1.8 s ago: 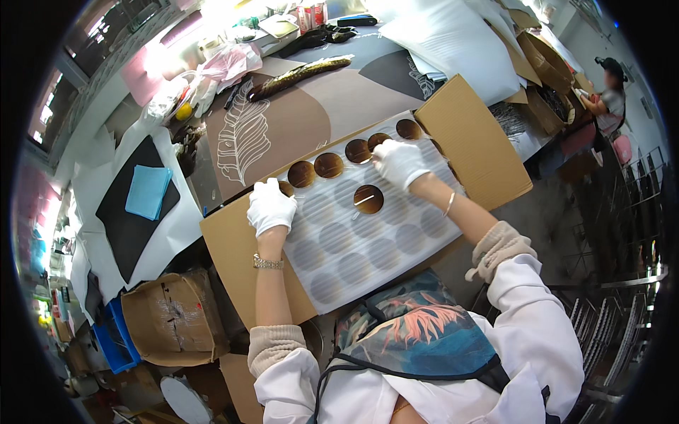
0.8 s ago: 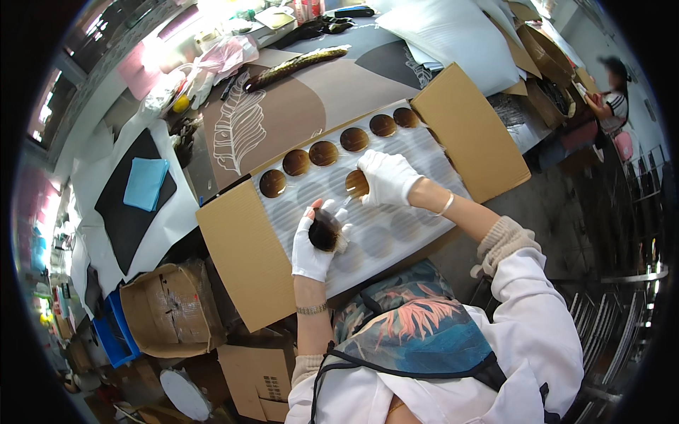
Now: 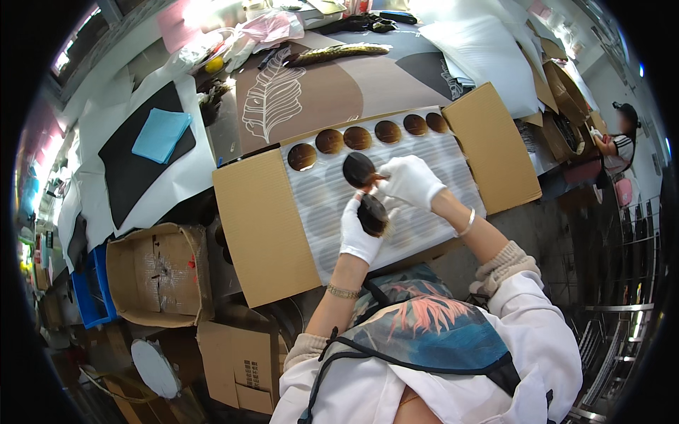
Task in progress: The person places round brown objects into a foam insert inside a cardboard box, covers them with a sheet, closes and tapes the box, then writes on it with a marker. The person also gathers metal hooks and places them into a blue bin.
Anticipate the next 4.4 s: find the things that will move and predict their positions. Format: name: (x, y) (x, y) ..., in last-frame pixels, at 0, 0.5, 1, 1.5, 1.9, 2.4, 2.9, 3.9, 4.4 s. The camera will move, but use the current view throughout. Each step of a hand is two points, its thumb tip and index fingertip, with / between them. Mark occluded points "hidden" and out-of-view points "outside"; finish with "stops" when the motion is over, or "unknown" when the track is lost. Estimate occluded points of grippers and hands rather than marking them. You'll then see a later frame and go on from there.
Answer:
small stack of brown lenses: (372, 215) (382, 216) (384, 208) (285, 209) (315, 207) (352, 205) hidden hidden hidden
left hand: (357, 195)/(372, 188) (366, 199)/(380, 194) (366, 189)/(377, 176) (270, 195)/(274, 183) (342, 231)/(330, 201) (354, 203)/(354, 186) (322, 195)/(310, 173) (330, 206)/(317, 193) (354, 277)/(335, 250)
right hand: (378, 184)/(381, 184) (456, 153)/(458, 155) (407, 216)/(415, 211) (371, 214)/(377, 214) (471, 182)/(472, 185) (419, 216)/(422, 217) (470, 186)/(473, 183) (388, 254)/(393, 254) (488, 207)/(490, 209)

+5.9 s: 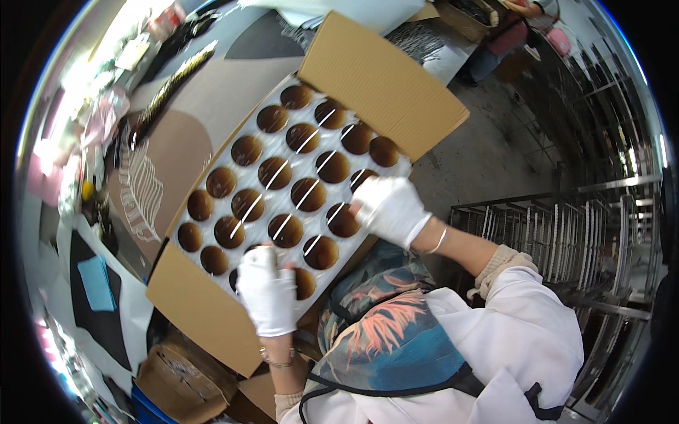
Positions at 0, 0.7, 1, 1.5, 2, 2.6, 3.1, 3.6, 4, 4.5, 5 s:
white foam sheet: hidden hidden hidden hidden outside (285, 204) stops
long stack of brown lenses: (170, 90) (170, 90) (170, 90) (170, 90) (170, 90) (170, 90) (170, 90) (168, 98) (169, 129) (207, 115) (143, 188)
left hand: (289, 265)/(270, 245) (376, 208)/(361, 188) (315, 207)/(304, 191) (280, 235)/(254, 248) (291, 171)/(236, 148) (226, 283)/(229, 275) (211, 252)/(168, 249) (153, 141)/(130, 151) (183, 136)/(174, 131) (184, 181)/(182, 165) (116, 238)/(117, 182)
right hand: (358, 213)/(365, 209) (402, 167)/(406, 166) (385, 58)/(390, 59) (332, 20)/(327, 17) outside (318, 175)/(304, 145) (232, 67)/(229, 56) (202, 57)/(203, 52) (159, 118)/(160, 113) (212, 98)/(217, 103) (147, 150)/(177, 149)

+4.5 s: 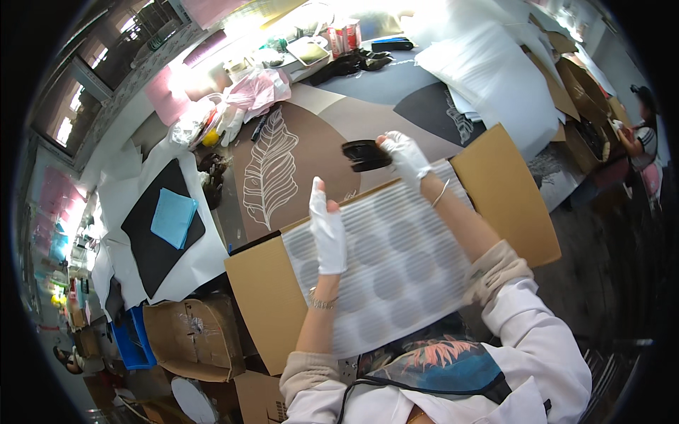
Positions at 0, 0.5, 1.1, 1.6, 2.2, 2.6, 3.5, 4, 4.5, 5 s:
long stack of brown lenses: (367, 155) (328, 207) (263, 362) (282, 385) (334, 283) (352, 285) (361, 280) (373, 296) hidden hidden
left hand: (330, 201)/(330, 185) (279, 227)/(291, 176) (214, 375)/(182, 261) outside/(197, 255) (302, 268)/(301, 226) (332, 265)/(342, 253) (343, 260)/(354, 246) (384, 297)/(379, 286) (321, 267)/(308, 249) (327, 269)/(314, 251)
right hand: (378, 143)/(377, 148) (347, 178)/(365, 189) (407, 132)/(339, 160) (449, 143)/(378, 198) (369, 260)/(371, 243) (355, 236)/(362, 234) (382, 279)/(389, 271) (421, 230)/(423, 230) (422, 237)/(430, 223) (360, 263)/(366, 253)

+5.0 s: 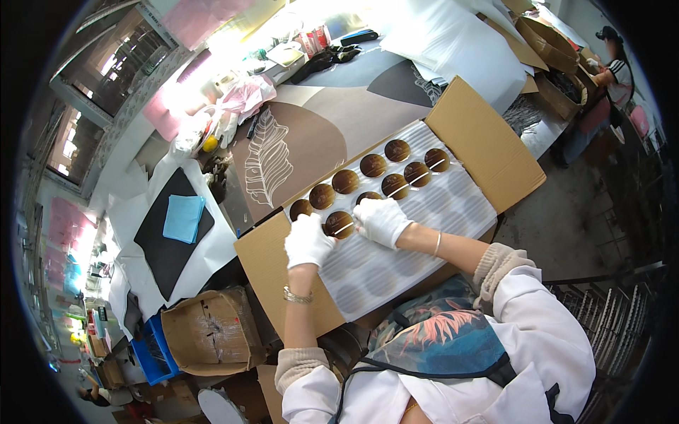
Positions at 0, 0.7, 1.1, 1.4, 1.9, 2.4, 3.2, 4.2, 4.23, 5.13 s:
long stack of brown lenses: hidden (380, 251) (305, 250) hidden hidden hidden (379, 234) hidden hidden hidden
left hand: (329, 236)/(315, 222) (355, 235)/(368, 224) (316, 250)/(306, 240) (356, 266)/(336, 246) (374, 254)/(347, 248) (401, 243)/(376, 230) (364, 217)/(372, 207) (364, 297)/(348, 283) (360, 292)/(343, 278) (353, 293)/(335, 273)
right hand: (359, 225)/(363, 215) (398, 251)/(404, 247) (400, 231)/(405, 230) (471, 177)/(475, 177) (443, 166)/(449, 166) (429, 223)/(433, 214) (414, 235)/(417, 225) (500, 200)/(502, 201) (501, 199)/(504, 198) (473, 231)/(476, 228)

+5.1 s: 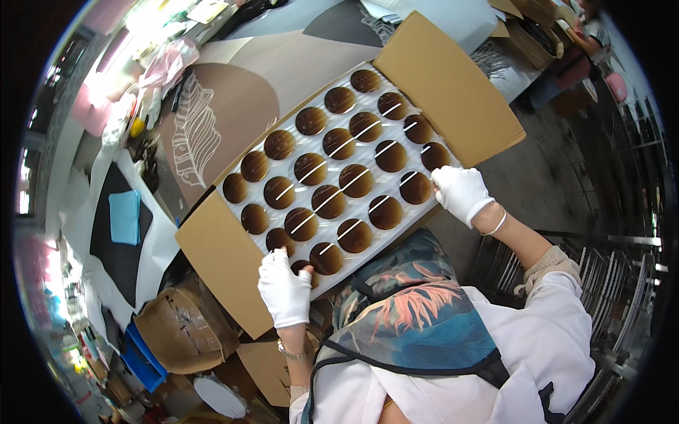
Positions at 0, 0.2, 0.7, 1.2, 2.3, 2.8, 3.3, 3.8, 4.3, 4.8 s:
white foam sheet: hidden hidden outside outside outside (392, 32) (352, 194) (347, 193) (343, 190) (337, 186)
left hand: (307, 268)/(284, 250) (291, 252)/(279, 227) (337, 221)/(329, 201) (342, 217)/(337, 201) (340, 165)/(327, 149) (340, 69)/(342, 67) (242, 239)/(265, 232) (263, 225)/(269, 226) (264, 224)/(261, 225) (234, 244)/(231, 252)
right hand: (437, 188)/(440, 184) (454, 168)/(457, 165) (481, 81)/(482, 83) (410, 25)/(417, 12) outside (331, 13)/(310, 1) (370, 129)/(364, 109) (355, 96)/(357, 90) (346, 86)/(350, 84) (338, 165)/(330, 131)

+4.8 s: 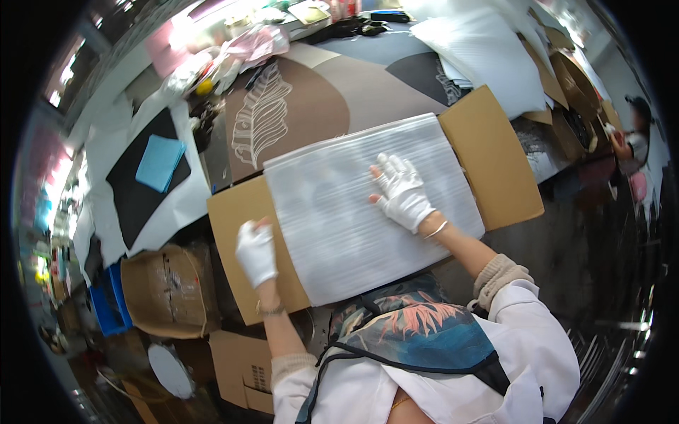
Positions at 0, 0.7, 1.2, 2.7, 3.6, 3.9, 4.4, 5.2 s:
cardboard box: (373, 209) (377, 205) (381, 210) (362, 219) (366, 231) (367, 221) (363, 212) (370, 225)
white foam sheet: (371, 209) (372, 186) (372, 186) (372, 186) (372, 186) (372, 186) (372, 186) hidden
left hand: (260, 227)/(252, 233) (353, 226)/(335, 198) (414, 256)/(425, 224) (309, 235)/(280, 220) (294, 292)/(284, 293) (301, 295)/(293, 296) (350, 196)/(338, 199) (345, 180)/(347, 195)
right hand: (378, 191)/(381, 160) (419, 209)/(436, 189) (440, 202)/(434, 199) (454, 207)/(448, 194) (419, 139)/(415, 142) (438, 150)/(429, 139) (443, 114)/(436, 124) (333, 162)/(348, 159)

